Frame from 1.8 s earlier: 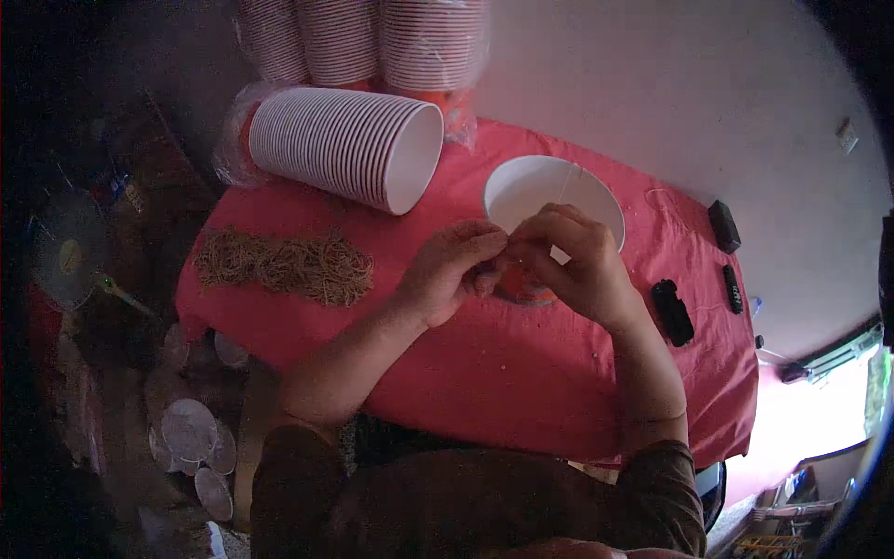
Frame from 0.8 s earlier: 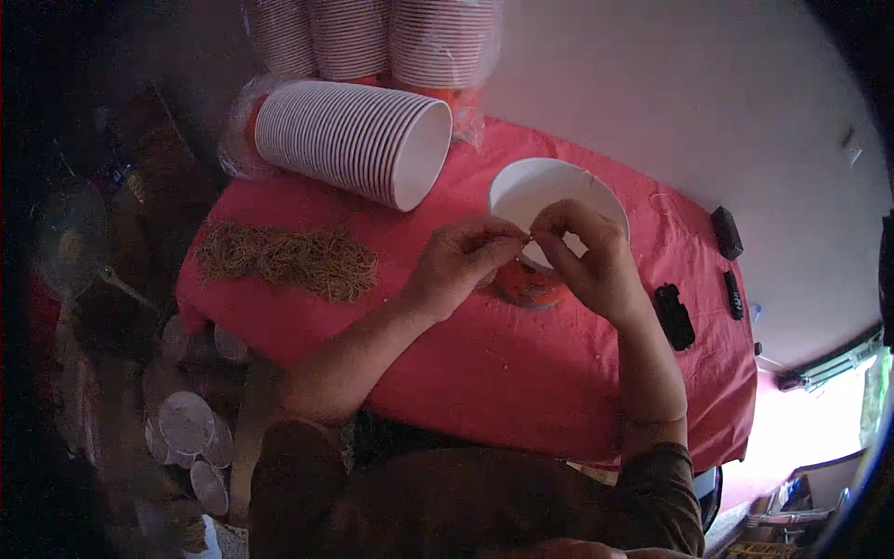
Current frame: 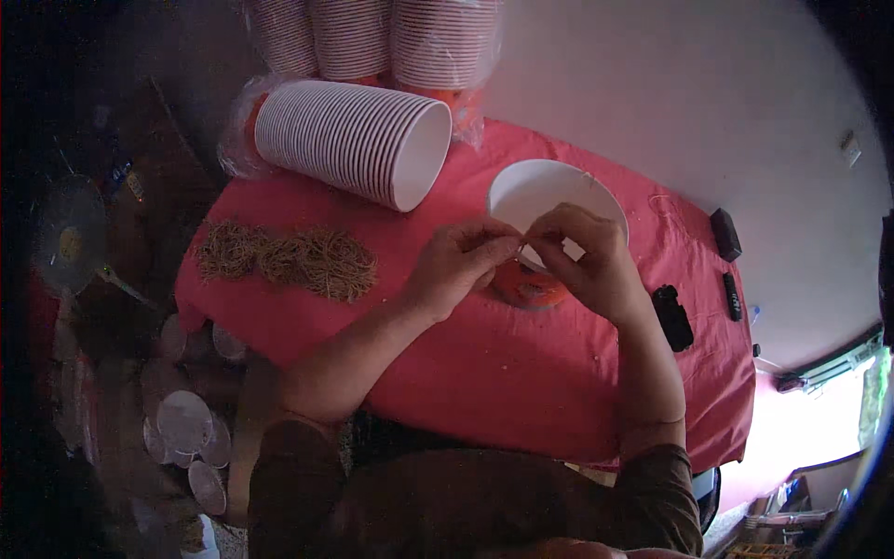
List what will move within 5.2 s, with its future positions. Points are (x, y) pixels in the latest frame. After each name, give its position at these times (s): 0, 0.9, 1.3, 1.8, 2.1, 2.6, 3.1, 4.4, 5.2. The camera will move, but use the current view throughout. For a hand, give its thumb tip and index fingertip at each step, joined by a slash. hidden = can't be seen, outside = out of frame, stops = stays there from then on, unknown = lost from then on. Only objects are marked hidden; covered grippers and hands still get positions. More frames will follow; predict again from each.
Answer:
piece of brown twine: (522, 243) (523, 242) (523, 247) (527, 238) (531, 235) (525, 241) (524, 235) (510, 255) (504, 241)
left hand: (510, 241)/(519, 240) (499, 233)/(507, 232) (511, 248)/(519, 246) (510, 245)/(519, 244) (508, 242)/(516, 244) (509, 244)/(517, 241) (507, 244)/(509, 242) (509, 260)/(517, 275) (510, 259)/(510, 271)
right hand: (538, 244)/(539, 234) (550, 240)/(548, 235) (541, 247)/(538, 243) (546, 238)/(541, 230) (556, 227)/(548, 210) (546, 239)/(543, 235) (543, 236)/(540, 228) (525, 292)/(528, 282) (534, 281)/(522, 275)

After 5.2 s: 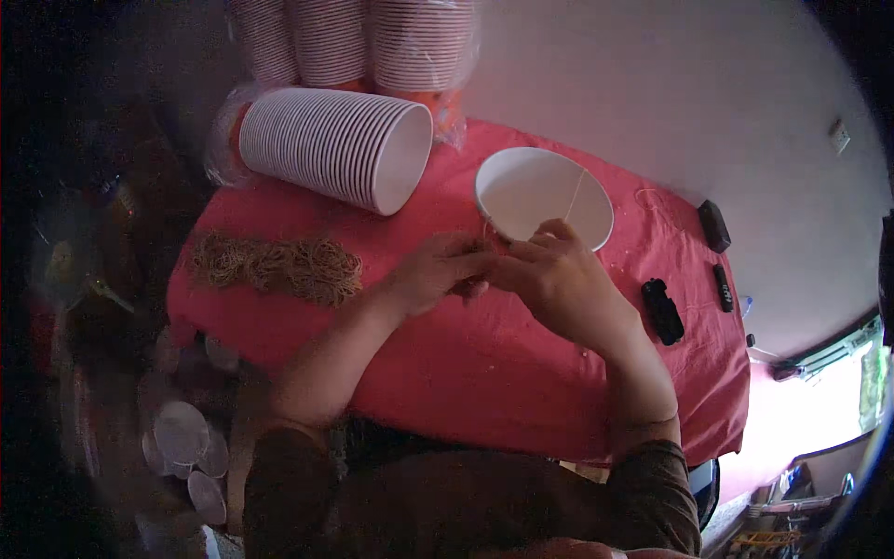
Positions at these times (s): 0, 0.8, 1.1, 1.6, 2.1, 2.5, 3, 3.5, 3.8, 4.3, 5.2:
orange Halloween paper bucket: (541, 219) (538, 217) (539, 216) (538, 214) (529, 205) (525, 202) (520, 200) (521, 200) (521, 200) (519, 200) (529, 210)
left hand: (494, 256)/(495, 268) (489, 239)/(495, 255) (482, 236)/(490, 249) (483, 236)/(488, 250) (489, 240)/(495, 251) (489, 243)/(492, 254) (480, 237)/(486, 250) (490, 245)/(492, 248) (491, 245)/(496, 251) (488, 243)/(490, 255) (483, 227)/(483, 235)
right hand: (519, 277)/(506, 272) (524, 284)/(504, 268) (514, 278)/(519, 276) (520, 277)/(519, 271) (509, 265)/(515, 252) (507, 262)/(503, 255) (513, 257)/(510, 252) (505, 258)/(504, 250) (513, 257)/(506, 252) (510, 259)/(499, 255) (489, 285)/(487, 280)

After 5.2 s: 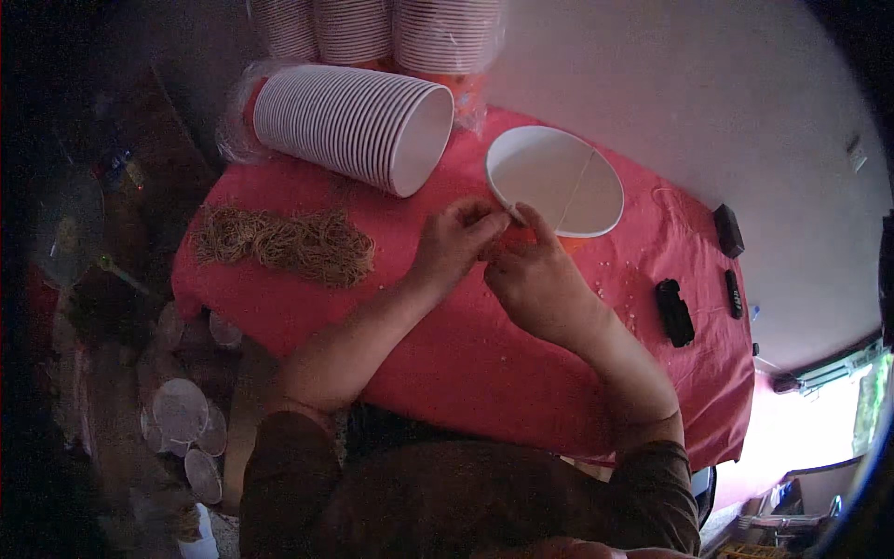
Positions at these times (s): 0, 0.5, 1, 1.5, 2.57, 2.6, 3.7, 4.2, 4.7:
orange Halloween paper bucket: (550, 201) (553, 203) (554, 205) (553, 198) (580, 197) (598, 198) (657, 190) (646, 189) (653, 185)
left hand: (501, 216)/(501, 224) (502, 215)/(502, 221) (503, 214)/(504, 217) (486, 199)/(491, 179) (483, 200)/(487, 193) (480, 201)/(485, 194) (498, 255)/(499, 245) (496, 257)/(496, 249) (502, 257)/(504, 250)
right hand: (504, 275)/(502, 269) (503, 285)/(507, 287) (500, 280)/(508, 282) (504, 278)/(512, 281) (637, 244)/(632, 202) (647, 227)/(643, 188) (685, 176)/(682, 181) (682, 177)/(682, 174) (691, 203)/(690, 195)

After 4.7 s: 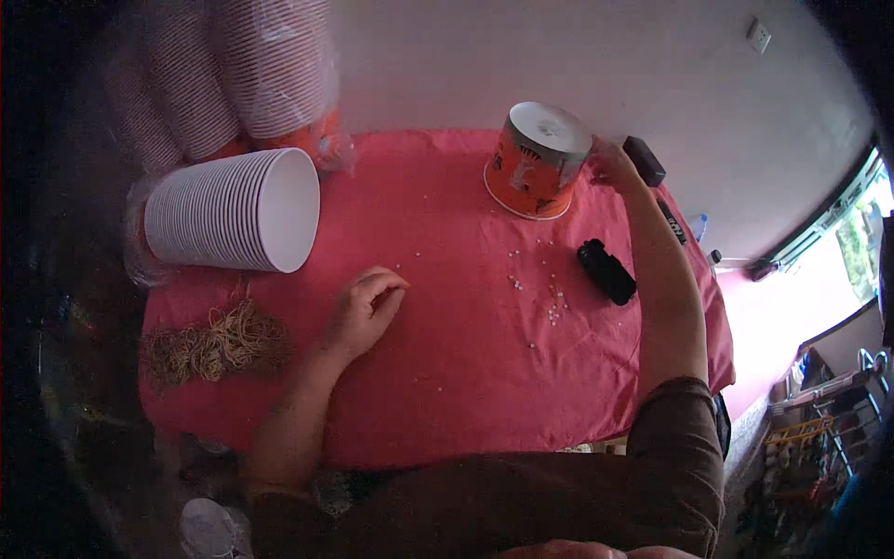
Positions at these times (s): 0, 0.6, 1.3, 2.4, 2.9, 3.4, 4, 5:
orange Halloween paper bucket: (288, 210) (288, 210) (288, 210) (353, 215) (369, 226) (385, 238) (396, 240) (399, 254)
left hand: (405, 291)/(405, 283) (393, 295)/(391, 287) (261, 230)/(244, 203) (279, 227)/(257, 197) (389, 278)/(342, 209) (308, 231)/(345, 218) (382, 278)/(346, 216) (324, 262)/(361, 243)
right hand: (593, 151)/(590, 142) (591, 156)/(591, 148) (306, 262)/(297, 229) (411, 203)/(407, 199) (426, 197)/(412, 210) (476, 180)/(464, 184) (445, 231)/(433, 211) (484, 212)/(475, 199)

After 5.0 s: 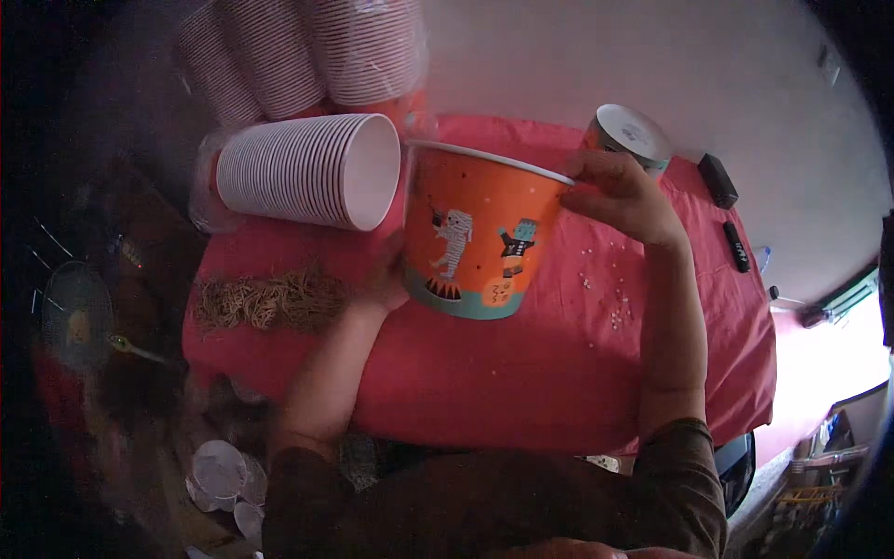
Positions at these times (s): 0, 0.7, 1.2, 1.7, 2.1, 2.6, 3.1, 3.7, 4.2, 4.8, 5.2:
orange Halloween paper bucket: (478, 231) (490, 224) (476, 210) (480, 216) (482, 218) (479, 216) (483, 205) (510, 210) (516, 207) (516, 208) (506, 208)
left hand: (399, 231)/(437, 218) (442, 256)/(426, 192) (474, 268)/(410, 183) (474, 267)/(418, 183) (471, 266)/(421, 185) (472, 267)/(420, 186) (472, 276)/(407, 181) (438, 237)/(432, 216) (434, 495)/(470, 494) outside (364, 558)/outside
right hand: (566, 202)/(558, 188) (549, 215)/(546, 210) (538, 223)/(528, 214) (545, 226)/(532, 209) (547, 232)/(531, 210) (536, 229)/(529, 220) (533, 251)/(530, 234) (530, 259)/(533, 245) (541, 258)/(541, 243) (540, 255)/(540, 243) (533, 257)/(530, 241)

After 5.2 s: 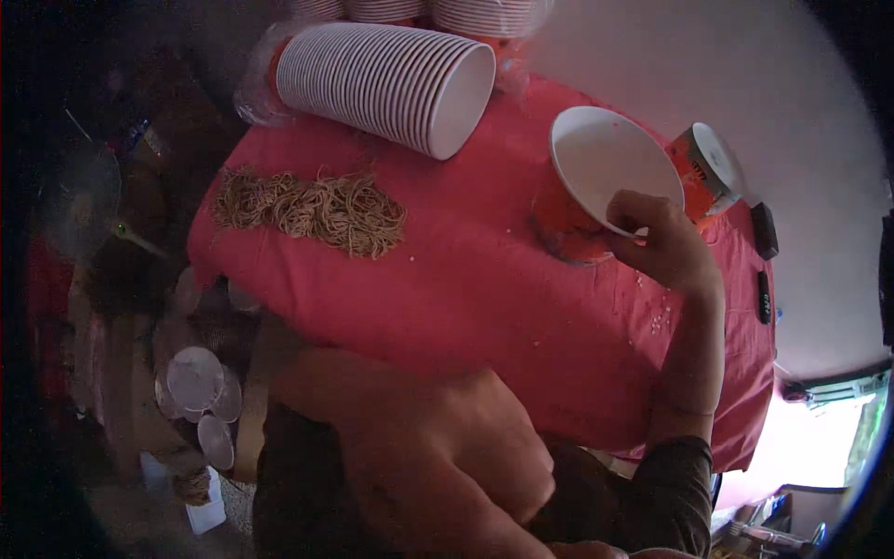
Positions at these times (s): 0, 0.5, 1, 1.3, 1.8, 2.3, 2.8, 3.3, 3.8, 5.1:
piece of brown twine: hidden hidden (350, 198) (368, 169) (571, 238) (559, 225) (559, 214) (548, 209) (574, 220) (575, 227)
left hand: (444, 545)/(493, 552) (353, 160)/(351, 154) (340, 197)/(338, 190) (367, 161)/(361, 153) (566, 246)/(569, 235) (534, 225)/(531, 220) (546, 240)/(549, 229) (543, 220)/(545, 215) (547, 223)/(547, 221) (562, 238)/(555, 239)
right hand: (620, 242)/(622, 226) (622, 243)/(627, 229) (622, 241)/(628, 229) (613, 239)/(623, 227) (591, 230)/(598, 202) (585, 239)/(594, 225) (582, 243)/(586, 225) (581, 240)/(587, 228) (595, 234)/(609, 219) (613, 240)/(618, 226)

